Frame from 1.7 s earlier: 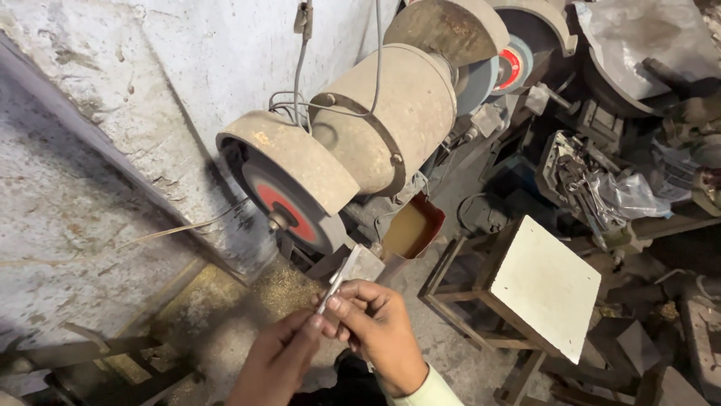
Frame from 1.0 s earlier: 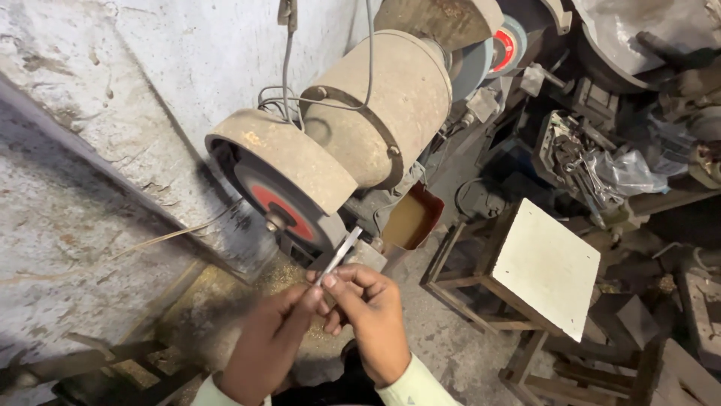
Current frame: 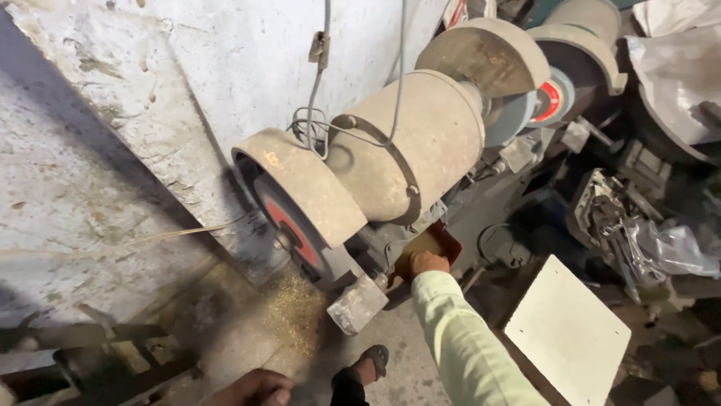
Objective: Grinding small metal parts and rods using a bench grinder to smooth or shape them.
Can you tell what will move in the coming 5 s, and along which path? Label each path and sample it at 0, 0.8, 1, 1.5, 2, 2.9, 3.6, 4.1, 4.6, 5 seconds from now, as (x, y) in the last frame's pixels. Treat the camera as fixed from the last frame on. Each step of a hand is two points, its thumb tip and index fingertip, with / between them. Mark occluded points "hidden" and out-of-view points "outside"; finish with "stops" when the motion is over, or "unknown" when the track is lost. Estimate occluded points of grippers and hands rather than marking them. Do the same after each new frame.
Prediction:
long steel rod with flattened tip: (424, 285) (379, 348) (346, 353) (326, 354) (331, 353) (331, 356) (333, 360) (336, 358) (336, 363) (320, 366)
left hand: (289, 388)/(286, 383) (354, 398)/(344, 383) (333, 403)/(342, 381) (326, 384)/(335, 379) (333, 386)/(339, 381) (333, 388)/(341, 379) (334, 390)/(335, 387) (335, 392)/(340, 382) (337, 400)/(344, 387) (326, 403)/(334, 392)
right hand: (418, 261)/(419, 261) (367, 373)/(363, 369) (351, 351)/(340, 350) (335, 328)/(324, 334) (334, 326)/(325, 337) (333, 328)/(324, 338) outside outside outside (440, 371)/(444, 343)

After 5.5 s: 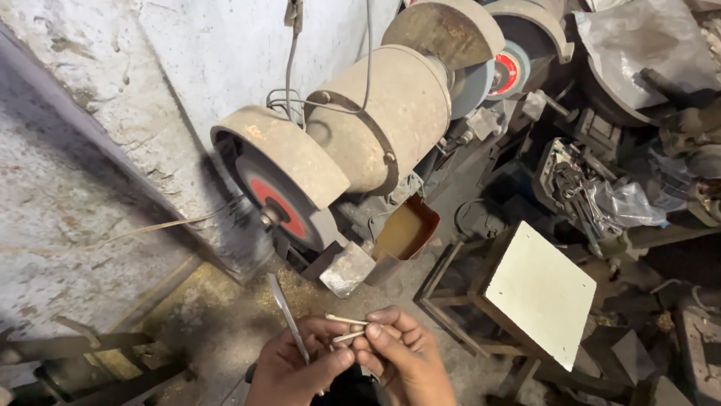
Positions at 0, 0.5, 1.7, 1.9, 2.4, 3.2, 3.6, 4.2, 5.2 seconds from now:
long steel rod with flattened tip: (294, 329) (288, 337) (266, 322) (261, 311) (295, 301) (337, 277) (338, 267) (338, 263) (344, 260)
small thin metal pin: (348, 320) (343, 328) (351, 312) (346, 294) (346, 272) (354, 243) (357, 235) stops
small thin metal pin: (348, 336) (333, 337) hidden hidden hidden hidden hidden hidden hidden
left hand: (342, 356)/(343, 334) (333, 353)/(336, 344) (273, 315)/(282, 318) (271, 303)/(287, 302) (337, 299)/(329, 292) (357, 271)/(351, 265) (359, 264)/(354, 259) (361, 263)/(356, 257) (368, 264)/(360, 254)
right hand: (377, 326)/(373, 319) (356, 350)/(363, 346) (348, 335)/(347, 326) (346, 304)/(342, 300) (343, 286)/(343, 281) (363, 258)/(360, 251) (365, 250)/(364, 243) (366, 250)/(365, 243) (370, 250)/(370, 241)

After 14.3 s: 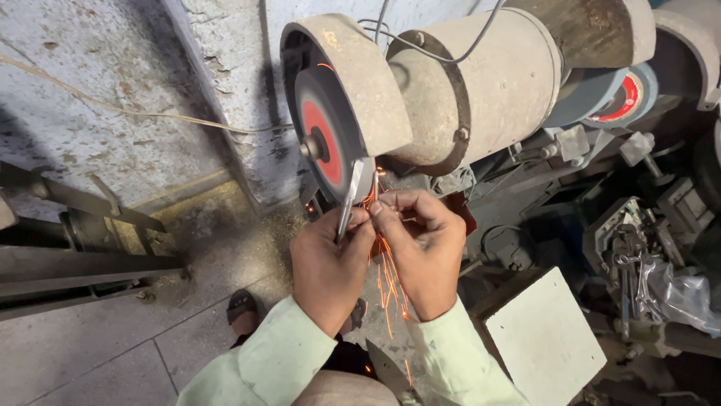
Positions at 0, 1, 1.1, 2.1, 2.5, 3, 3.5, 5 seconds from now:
long steel rod with flattened tip: (348, 203) (348, 205) (349, 204) (350, 206) (348, 205) (348, 204) (347, 203) (311, 220)
small thin metal pin: (376, 189) (377, 190) (377, 191) (377, 191) (376, 191) (376, 191) (376, 189) (353, 214)
left hand: (370, 224)/(369, 225) (370, 225)/(371, 224) (370, 224)/(370, 223) (372, 230)/(367, 225) (368, 227)/(365, 219) (370, 225)/(368, 222) (369, 225)/(368, 222) (341, 245)/(342, 244)
right hand: (380, 208)/(382, 205) (380, 208)/(382, 205) (380, 208)/(382, 205) (377, 212)/(383, 207) (380, 210)/(382, 207) (377, 209)/(381, 206) (378, 208)/(381, 206) (354, 226)/(347, 229)

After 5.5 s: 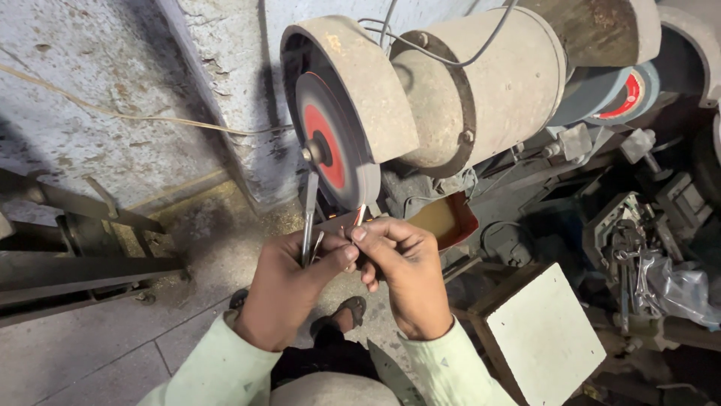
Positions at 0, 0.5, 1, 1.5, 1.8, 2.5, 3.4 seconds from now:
long steel rod with flattened tip: (309, 220) (314, 222) (319, 221) (317, 225) (311, 220) (313, 219) (345, 277)
left hand: (350, 254)/(353, 256) (351, 252)/(356, 253) (352, 252)/(354, 251) (353, 251)/(355, 255) (356, 254)/(362, 255) (353, 251)/(355, 254) (370, 290)/(383, 282)
right hand: (360, 231)/(354, 237) (361, 231)/(353, 235) (363, 231)/(356, 233) (362, 228)/(353, 235) (359, 229)/(350, 237) (360, 228)/(351, 234) (389, 281)/(392, 269)

